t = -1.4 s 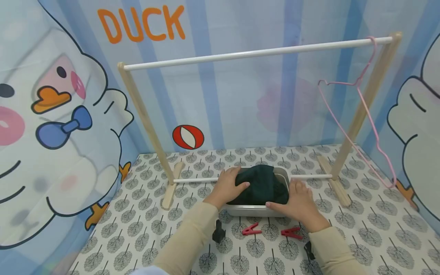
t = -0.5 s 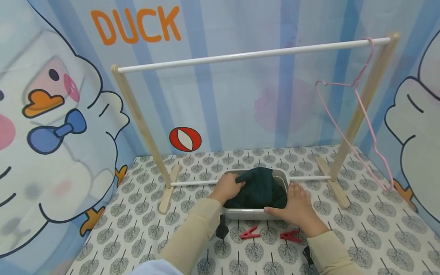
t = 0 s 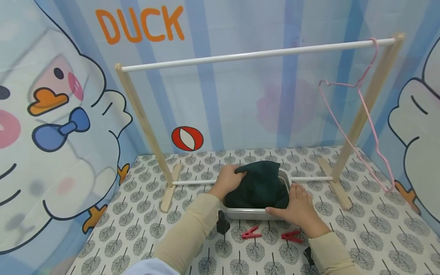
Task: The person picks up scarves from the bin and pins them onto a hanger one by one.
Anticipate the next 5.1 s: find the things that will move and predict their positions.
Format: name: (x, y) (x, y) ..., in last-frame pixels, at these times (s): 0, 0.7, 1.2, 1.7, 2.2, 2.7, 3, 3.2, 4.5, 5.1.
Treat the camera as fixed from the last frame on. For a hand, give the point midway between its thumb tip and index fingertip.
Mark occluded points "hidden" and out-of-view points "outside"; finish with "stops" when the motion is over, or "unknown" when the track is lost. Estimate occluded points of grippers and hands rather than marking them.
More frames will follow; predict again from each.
dark green scarf: (259, 186) (260, 174) (260, 168) (260, 165) (258, 167) (257, 168) (258, 169) (257, 169) (258, 163) (259, 159)
pink wire hanger: (359, 116) (359, 116) (359, 116) (359, 116) (359, 116) (356, 113) (354, 113) (354, 112) (293, 147) (285, 161)
left hand: (243, 171) (247, 153) (247, 141) (246, 138) (245, 141) (244, 142) (245, 143) (245, 143) (245, 132) (242, 130)

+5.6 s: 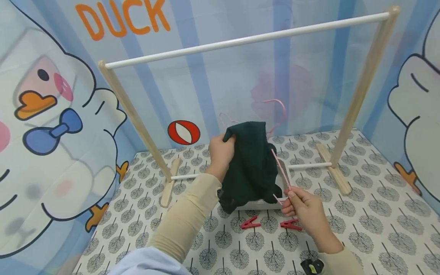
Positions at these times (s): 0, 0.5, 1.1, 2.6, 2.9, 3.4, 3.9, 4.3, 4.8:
dark green scarf: (249, 164) (246, 173) (240, 172) (236, 166) (246, 175) (233, 170) (240, 169) (241, 168) (244, 168)
pink wire hanger: (269, 148) (251, 153) (247, 158) (247, 159) (247, 159) (242, 160) (243, 156) stops
left hand: (228, 139) (227, 151) (219, 147) (252, 178) (246, 161) (257, 164) (256, 185) (258, 183) (254, 167)
right hand: (279, 188) (272, 195) (274, 195) (275, 195) (275, 195) (271, 195) (273, 192) stops

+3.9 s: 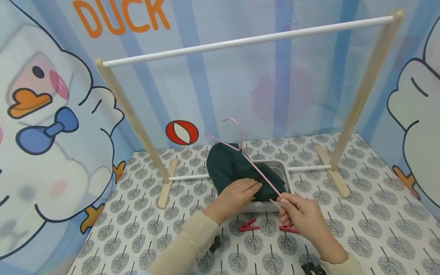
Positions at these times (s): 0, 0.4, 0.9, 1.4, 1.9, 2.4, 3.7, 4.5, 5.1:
dark green scarf: (239, 171) (241, 170) (244, 170) (234, 174) (241, 166) (239, 167) (247, 172) (251, 173) (246, 175)
pink wire hanger: (243, 158) (243, 157) (244, 159) (240, 158) (249, 148) (250, 144) (260, 140) (272, 139) (259, 155)
left hand: (255, 187) (257, 185) (254, 169) (264, 173) (264, 180) (263, 179) (256, 163) (223, 154) (218, 142)
right hand: (273, 194) (274, 194) (274, 195) (272, 195) (280, 183) (282, 182) (289, 177) (305, 180) (302, 191)

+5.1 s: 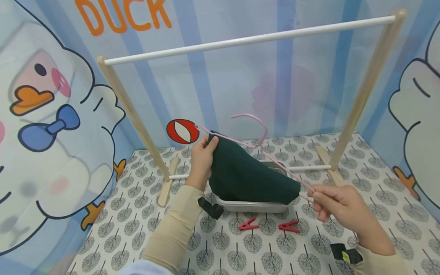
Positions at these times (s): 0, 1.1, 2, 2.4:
dark green scarf: (246, 174) (257, 166) (254, 172) (256, 165)
pink wire hanger: (259, 154) (287, 134) (279, 137) (275, 121)
left hand: (218, 141) (221, 159) (220, 162) (212, 153)
right hand: (302, 190) (324, 175) (323, 176) (323, 155)

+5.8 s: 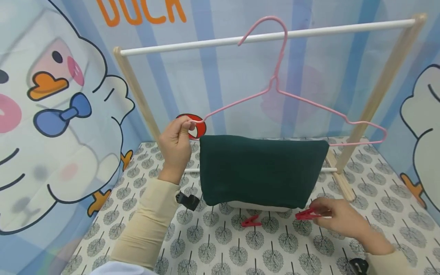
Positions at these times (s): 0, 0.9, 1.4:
dark green scarf: (261, 171) (269, 178) (269, 184)
pink wire hanger: (275, 101) (293, 110) (303, 117)
red clothespin: (307, 215) (264, 134) (232, 141)
left hand: (194, 123) (212, 131) (217, 133)
right hand: (302, 208) (261, 130) (232, 132)

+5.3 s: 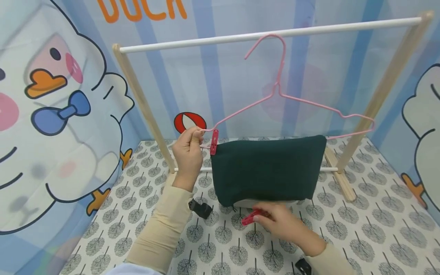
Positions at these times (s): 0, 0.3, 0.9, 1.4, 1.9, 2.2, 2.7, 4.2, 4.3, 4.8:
pink wire hanger: (278, 103) (277, 105) (284, 106) (289, 111) (289, 109) (288, 112) (290, 112) (291, 113) (290, 113) (298, 119)
red clothespin: (252, 218) (286, 184) (329, 139) (329, 144) (333, 144) (338, 142) (333, 146) (325, 149) (324, 149) (325, 154)
left hand: (204, 131) (203, 132) (206, 132) (209, 132) (208, 132) (209, 132) (209, 131) (209, 130) (208, 130) (213, 131)
right hand: (250, 207) (283, 180) (323, 139) (321, 144) (323, 145) (329, 141) (323, 144) (314, 147) (313, 147) (311, 150)

